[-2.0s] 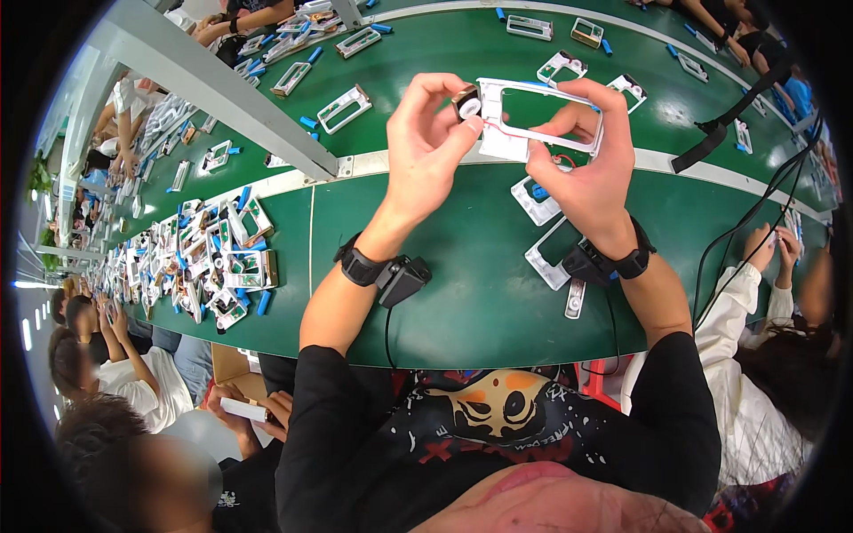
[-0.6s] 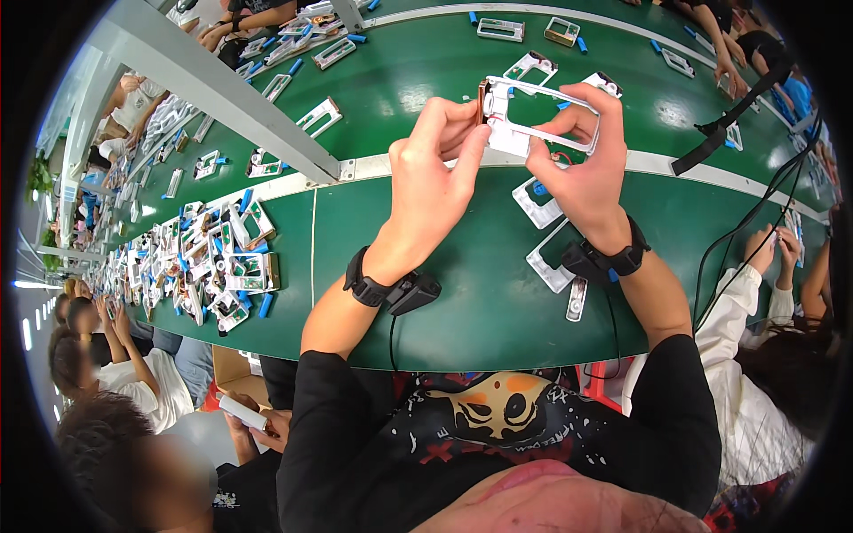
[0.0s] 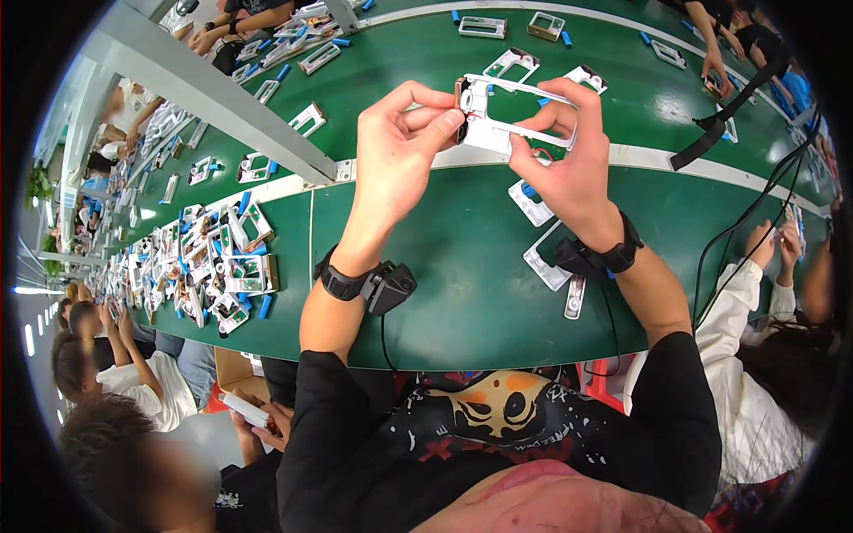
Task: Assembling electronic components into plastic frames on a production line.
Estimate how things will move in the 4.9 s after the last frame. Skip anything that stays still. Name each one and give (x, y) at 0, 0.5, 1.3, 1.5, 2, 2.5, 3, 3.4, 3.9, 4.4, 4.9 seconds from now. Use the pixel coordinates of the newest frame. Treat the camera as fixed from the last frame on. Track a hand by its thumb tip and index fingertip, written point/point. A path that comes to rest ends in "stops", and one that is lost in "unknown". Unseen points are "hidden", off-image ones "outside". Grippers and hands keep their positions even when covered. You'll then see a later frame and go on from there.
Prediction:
white plastic frame with wired components: (517, 116) (520, 121) (356, 87) (358, 103) (252, 152) stops
white plastic frame with wired components: (533, 199) (533, 199) (533, 199) (533, 199) (533, 199) (530, 182) (508, 122) (525, 100) (533, 115) stops
left hand: (456, 112)/(455, 108) (461, 115)/(457, 104) (356, 102)/(349, 103) (361, 111)/(341, 114) (354, 117)/(322, 105) (516, 183)/(511, 157) (493, 126)/(480, 96) (495, 137)/(495, 136) (483, 141)/(497, 128) (489, 142)/(482, 121) (473, 126)/(470, 116)
right hand: (515, 138)/(541, 86) (513, 144)/(541, 90) (596, 73)/(594, 53) (595, 72)/(592, 56) (581, 140)/(572, 107) (544, 164)/(544, 150) (513, 141)/(512, 107) (517, 123)/(529, 75) (525, 139)/(546, 65) (526, 145)/(546, 69) (522, 148)/(540, 86)

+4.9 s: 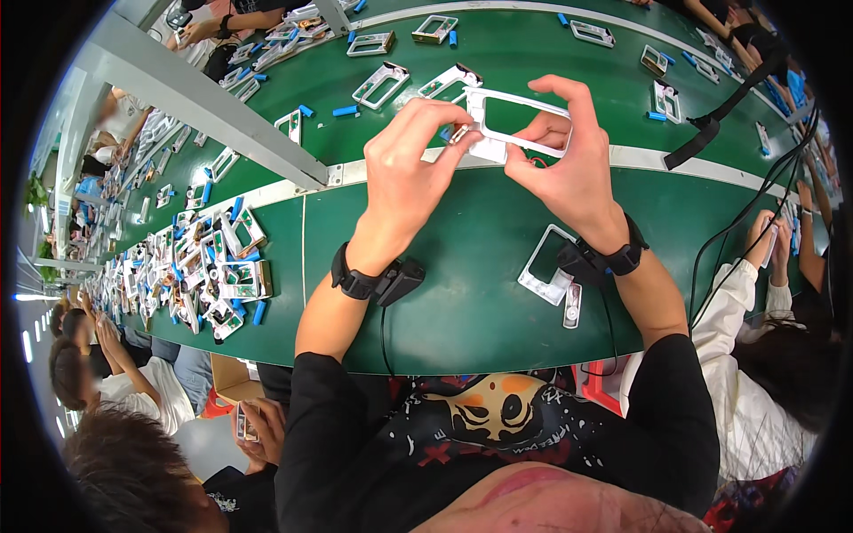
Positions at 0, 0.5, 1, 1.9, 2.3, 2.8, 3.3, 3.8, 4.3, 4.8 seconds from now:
white plastic frame with wired components: (518, 127) (518, 130) (524, 128) (530, 121) (532, 119) (518, 128) (510, 132) (510, 134) (499, 123) (493, 125)
left hand: (463, 129)/(459, 120) (465, 130)/(461, 116) (468, 135)/(458, 94) (471, 126)/(448, 93) (482, 138)/(463, 102) (460, 124)/(457, 101) (451, 120)/(449, 101) (452, 121)/(452, 105) (451, 111)/(448, 92) (449, 114)/(451, 101)
right hand: (513, 151)/(530, 88) (513, 152)/(533, 94) (508, 149)/(540, 74) (517, 139)/(552, 78) (520, 134)/(553, 76) (506, 141)/(540, 86) (497, 146)/(533, 93) (496, 151)/(532, 95) (514, 154)/(512, 82) (510, 158)/(505, 107)

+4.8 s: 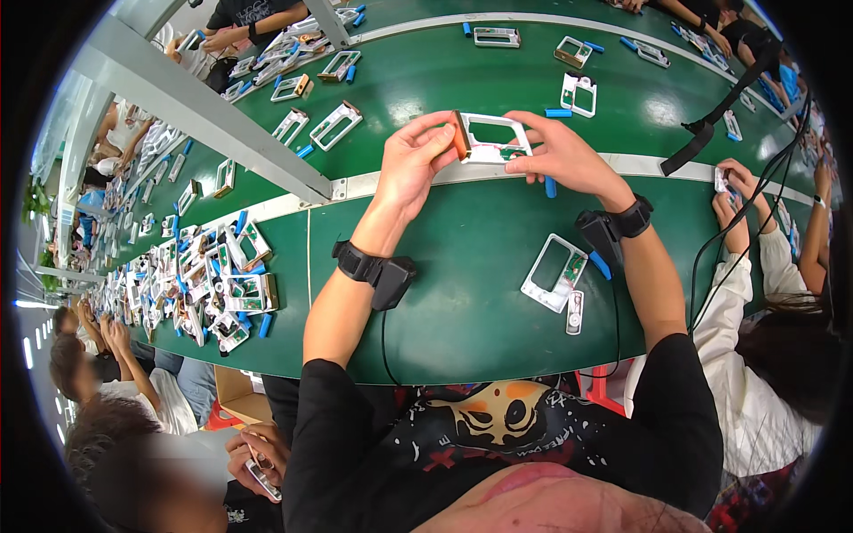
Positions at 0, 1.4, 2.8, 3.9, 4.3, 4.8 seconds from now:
white plastic frame with wired components: (493, 139) (307, 147) stops
white plastic frame with wired components: (554, 272) (500, 235) (511, 137) (526, 151) (525, 153) (525, 159)
left hand: (450, 128)/(451, 115) (505, 239)/(495, 202) (475, 162)/(480, 149) (482, 168)/(476, 155) (469, 159)/(463, 144) (476, 170)/(455, 143)
right hand: (510, 170)/(504, 120) (537, 136)/(530, 112) (515, 155)/(529, 97) (520, 174)/(544, 92) (514, 178)/(536, 115) (508, 181)/(534, 106)

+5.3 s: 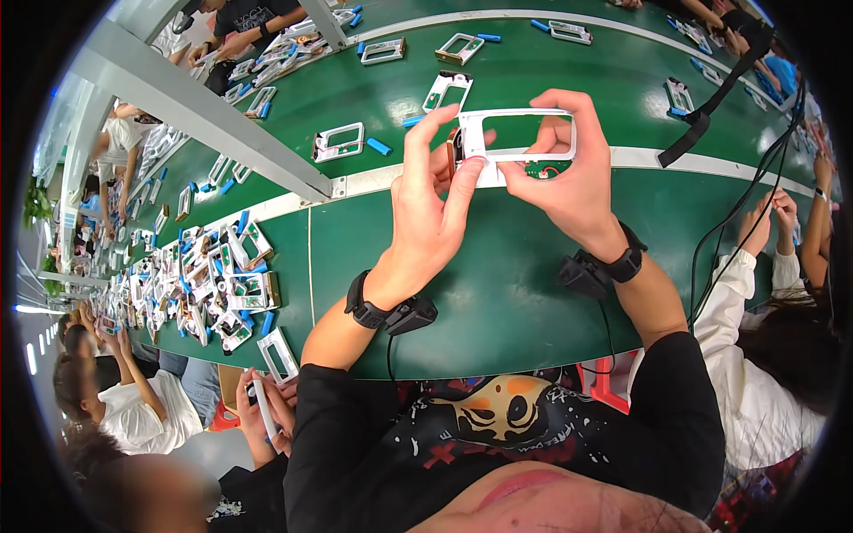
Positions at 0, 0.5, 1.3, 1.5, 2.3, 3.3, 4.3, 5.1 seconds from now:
white plastic frame with wired components: (516, 147) (494, 159) (513, 129) (503, 137) (490, 155) (491, 168) (452, 121) (452, 121)
left hand: (472, 159)/(451, 112) (450, 156)/(425, 115) (470, 150)/(461, 107) (459, 144)/(450, 112) (452, 141)/(451, 129) (488, 145)/(488, 138) (489, 161)/(497, 154) unknown
right hand: (505, 167)/(530, 102) (488, 177)/(520, 119) (512, 145)/(542, 94) (504, 151)/(533, 98) (493, 166)/(520, 122) (539, 172)/(515, 119) (550, 116)/(547, 70) (537, 139)/(530, 125)

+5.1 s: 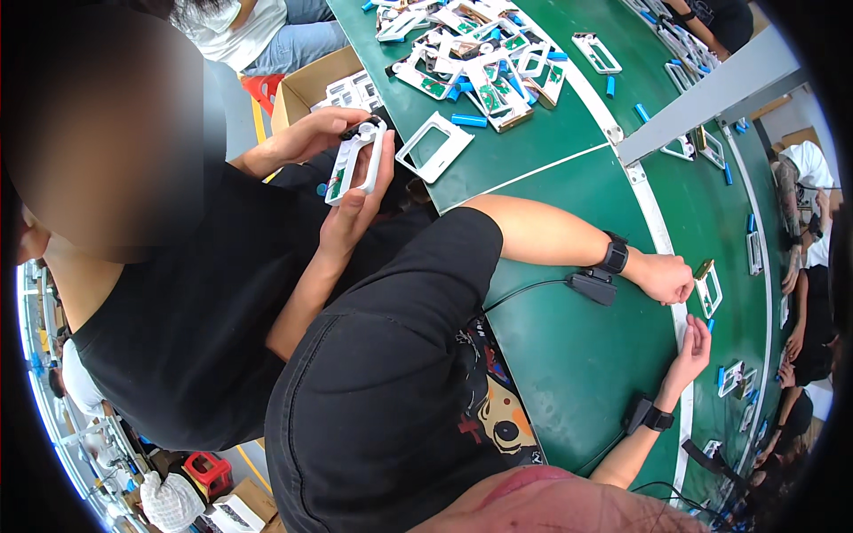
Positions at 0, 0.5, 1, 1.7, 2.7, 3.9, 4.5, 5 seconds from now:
right hand: (689, 327)/(696, 316) (684, 328)/(686, 322) (679, 325)/(682, 321) (710, 384)/(710, 380) (693, 373)/(692, 373) (691, 376)/(690, 376) (690, 381)/(689, 380) (691, 384)/(690, 383)

